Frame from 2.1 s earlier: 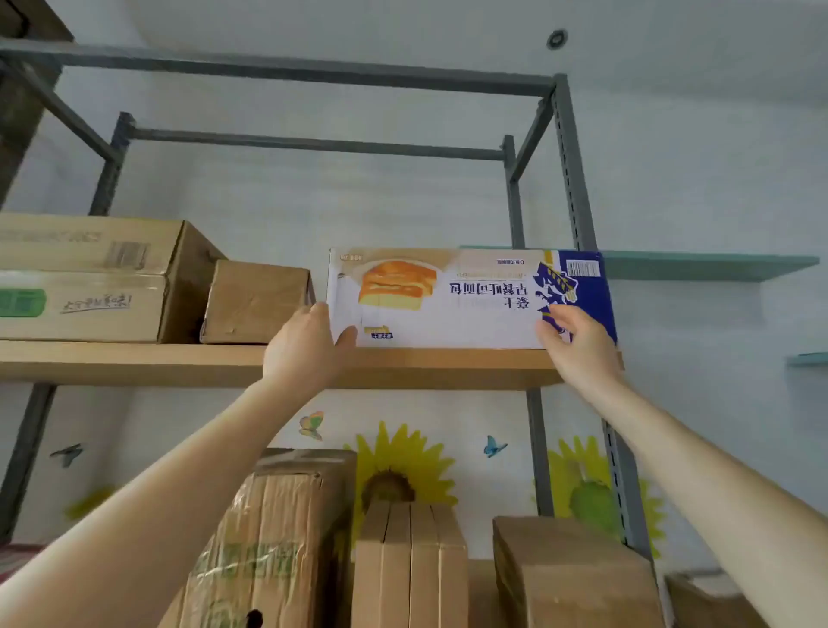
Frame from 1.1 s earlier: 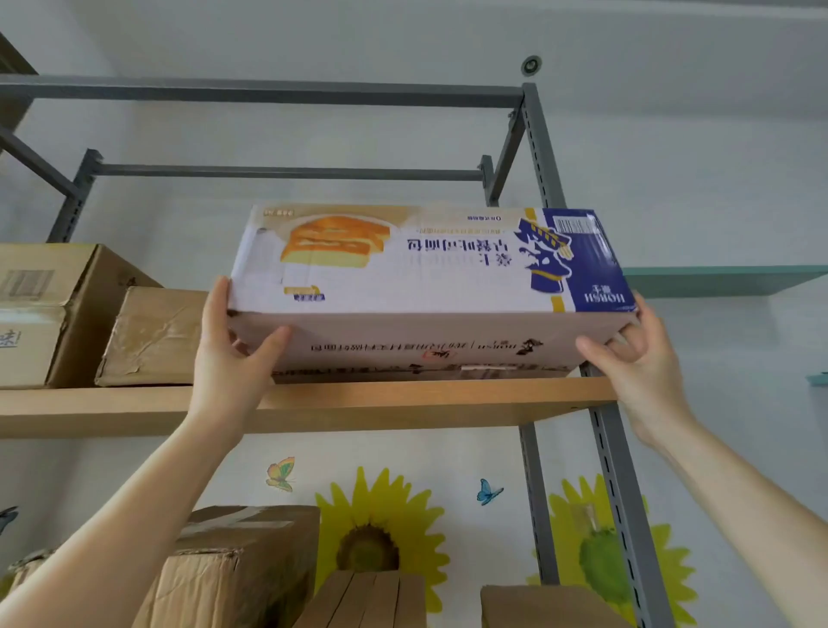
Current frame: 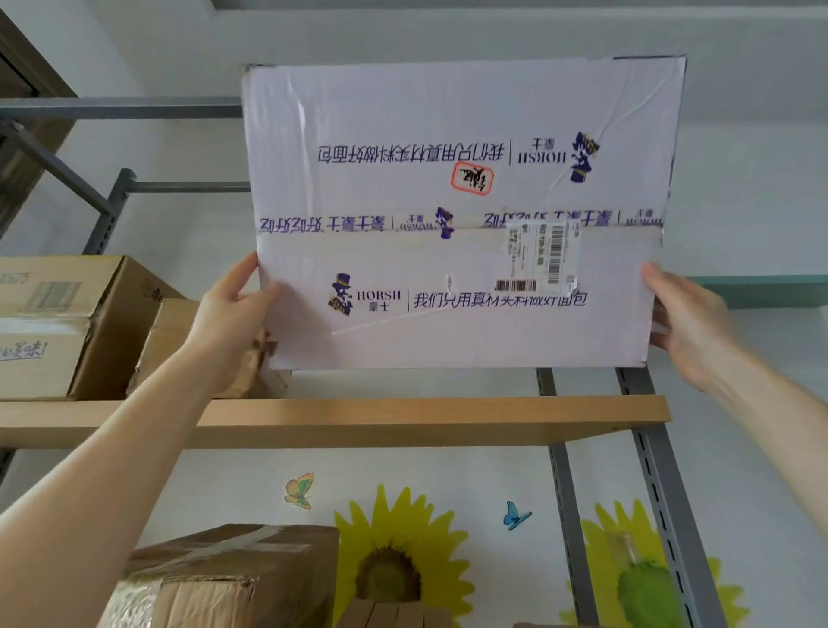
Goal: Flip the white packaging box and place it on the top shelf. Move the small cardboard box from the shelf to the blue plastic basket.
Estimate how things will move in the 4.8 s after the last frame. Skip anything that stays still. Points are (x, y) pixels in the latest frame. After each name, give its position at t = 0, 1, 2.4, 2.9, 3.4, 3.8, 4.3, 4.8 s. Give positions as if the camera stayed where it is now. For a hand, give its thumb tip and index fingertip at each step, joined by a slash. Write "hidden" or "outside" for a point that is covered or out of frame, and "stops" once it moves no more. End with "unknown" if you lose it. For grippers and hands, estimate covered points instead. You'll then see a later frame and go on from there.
white and blue bread box: (461, 218) (468, 299) (278, 354) stops
small brown box with shipping label: (175, 339) (175, 339) (189, 353) (124, 331) outside outside hidden hidden
left hand: (276, 278)/(265, 248) (284, 263)/(268, 257) (162, 334)/(149, 348) (123, 336)/(158, 320) (24, 349)/(84, 381) outside outside unknown
right hand: (639, 268)/(627, 275) (649, 272)/(636, 256) (210, 298)/(221, 280) (180, 306)/(209, 292) (24, 383)/(186, 341) outside outside unknown

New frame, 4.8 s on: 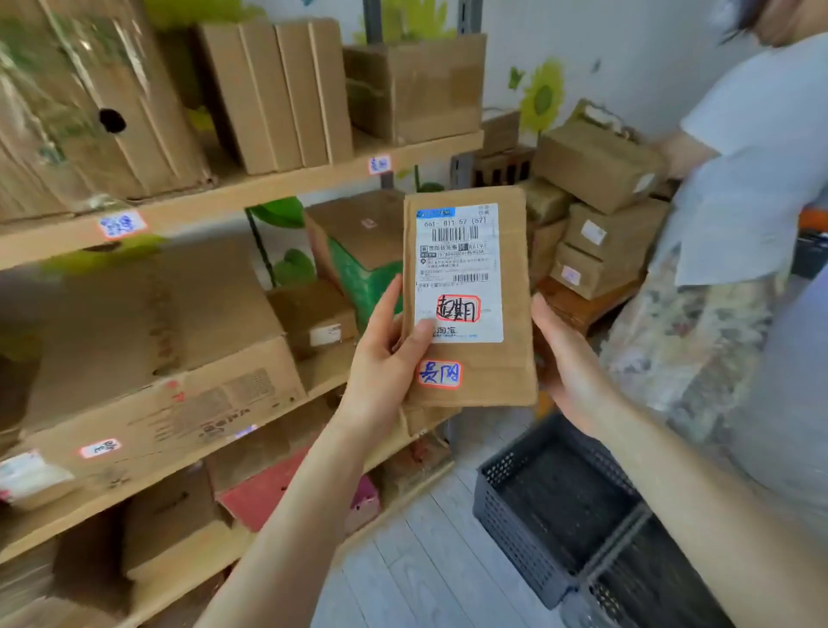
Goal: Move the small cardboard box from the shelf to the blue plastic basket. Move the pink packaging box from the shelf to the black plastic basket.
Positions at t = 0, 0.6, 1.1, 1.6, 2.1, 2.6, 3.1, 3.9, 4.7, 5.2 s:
small brown box with shipping label: (468, 298) (720, 491) outside outside outside outside hidden hidden hidden hidden
left hand: (432, 319)/(405, 273) (665, 484)/(661, 465) outside outside outside (793, 525)/(794, 541) (372, 334)/(373, 338) unknown
right hand: (525, 293)/(486, 297) (746, 509)/(728, 506) outside outside outside outside (465, 310)/(453, 302) unknown

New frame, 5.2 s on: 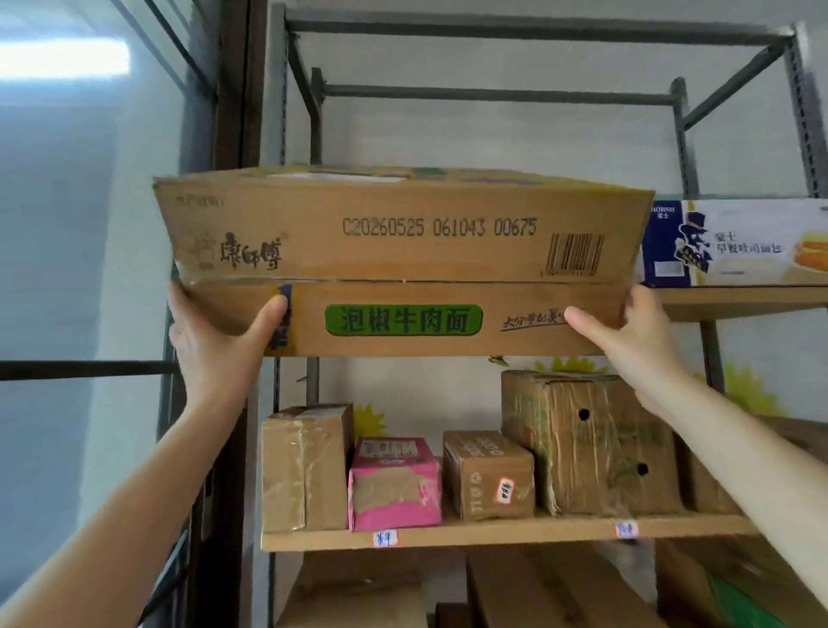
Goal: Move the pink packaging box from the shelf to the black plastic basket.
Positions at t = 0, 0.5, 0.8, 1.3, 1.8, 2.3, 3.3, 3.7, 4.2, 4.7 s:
large instant noodle carton: (406, 264) (425, 319) (436, 269) (411, 223) (408, 234) (412, 277) stops
pink packaging box: (395, 483) (395, 483) (395, 483) (395, 483) (395, 483) (395, 483) (395, 483) (395, 483) (397, 471) (458, 500)
left hand: (286, 298)/(191, 274) (288, 470)/(181, 421) (282, 323)/(220, 305) (272, 256)/(276, 254) (279, 270)/(272, 263) (277, 427)/(272, 425) (275, 438)/(267, 423) (351, 489)/(346, 475) (366, 479)/(359, 494) (413, 568)/(408, 544)
right hand: (564, 309)/(592, 283) (595, 484)/(628, 443) (591, 337)/(625, 312) (522, 236)/(547, 235) (516, 260)/(544, 251) (315, 429)/(347, 390) (324, 433)/(337, 401) (408, 434)/(418, 413) (432, 496)/(427, 472) (509, 545)/(510, 515)

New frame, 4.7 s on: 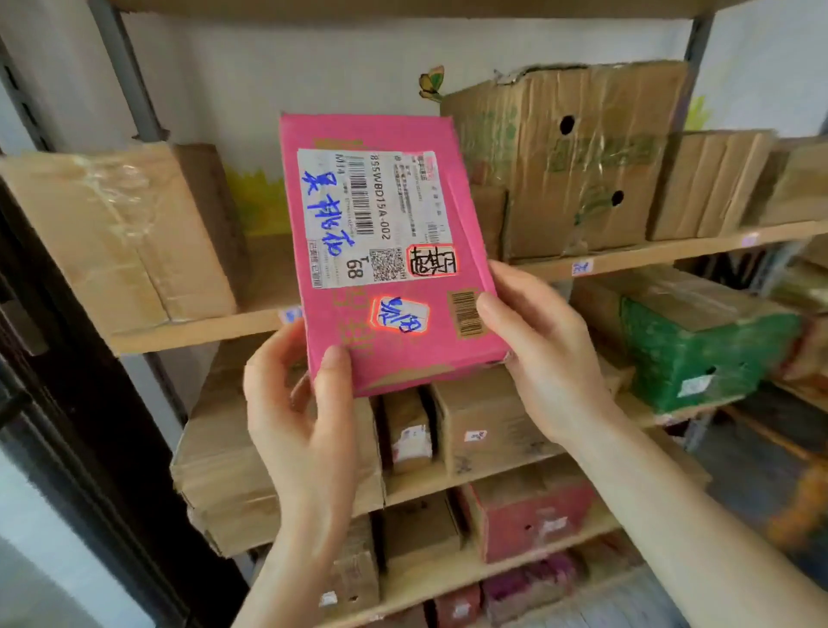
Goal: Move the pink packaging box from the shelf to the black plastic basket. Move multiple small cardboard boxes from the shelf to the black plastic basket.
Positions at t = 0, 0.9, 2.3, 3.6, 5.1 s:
pink packaging box: (391, 251) outside outside hidden hidden
small brown box with white lettering: (489, 220) (489, 220) (489, 220) (489, 220) (386, 195)
left hand: (329, 348)/(318, 318) outside outside (733, 403)/(676, 392) (349, 193)/(332, 210)
right hand: (471, 297)/(468, 261) outside outside (806, 388)/(762, 355) (392, 169)/(413, 179)

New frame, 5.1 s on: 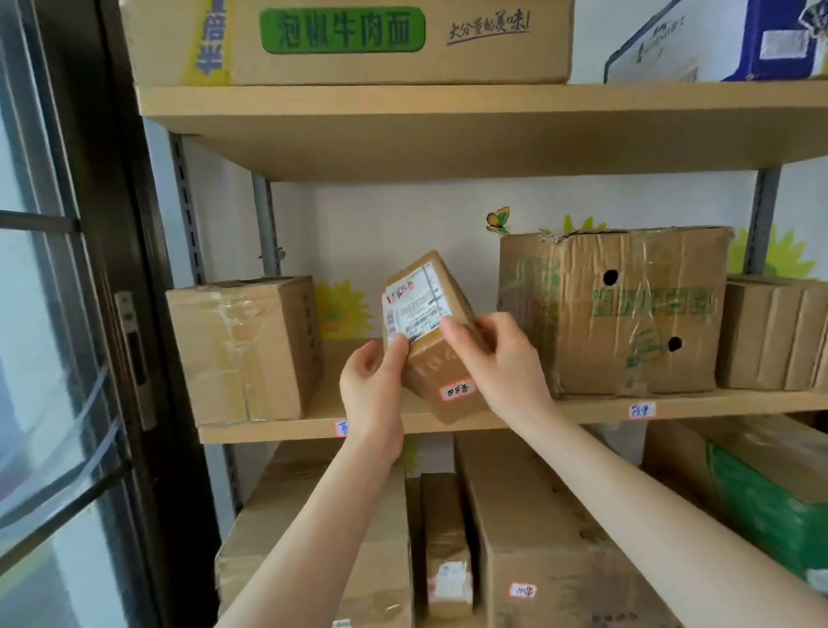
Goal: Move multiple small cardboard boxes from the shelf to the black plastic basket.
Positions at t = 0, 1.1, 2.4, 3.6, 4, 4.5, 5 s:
small brown box with white lettering: (437, 337) outside hidden hidden hidden hidden hidden
left hand: (408, 332)/(394, 340) outside unknown
right hand: (443, 319)/(464, 322) outside unknown

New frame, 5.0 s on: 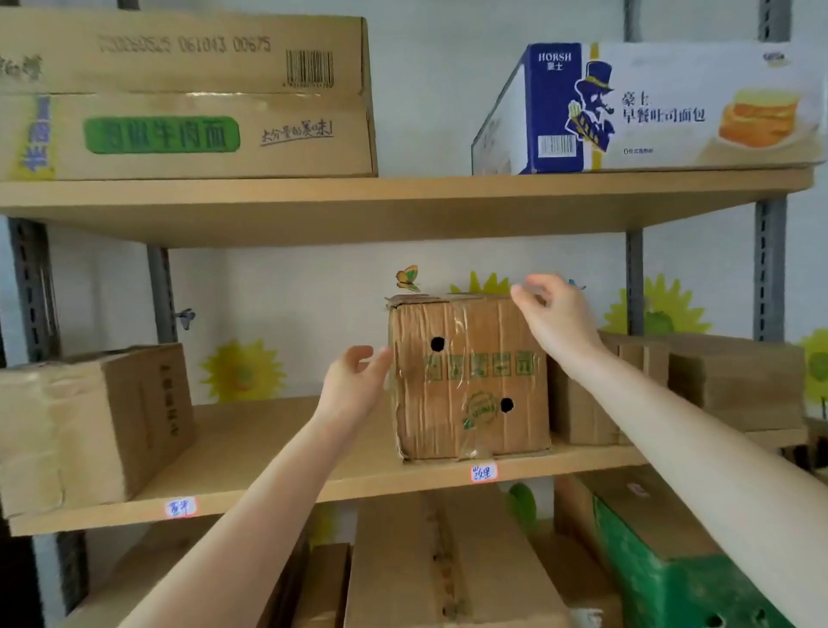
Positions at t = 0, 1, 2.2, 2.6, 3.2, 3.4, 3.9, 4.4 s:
fruit carton with holes and green print: (468, 378) (409, 402) (383, 404) (396, 428) (429, 391) (417, 398) (437, 385) (440, 379)
left hand: (386, 343)/(373, 347) (305, 330)/(341, 333) (239, 395)/(299, 399) (292, 480)/(329, 501) (280, 452)/(301, 406) (265, 447)/(303, 418) (376, 381)/(349, 334) (390, 368)/(374, 345)
right hand: (515, 281)/(523, 273) (451, 310)/(458, 292) (473, 315)/(443, 334) (475, 353)/(455, 372) (549, 422)/(519, 422) (544, 420)/(515, 422) (528, 364)/(497, 374) (510, 368)/(481, 385)

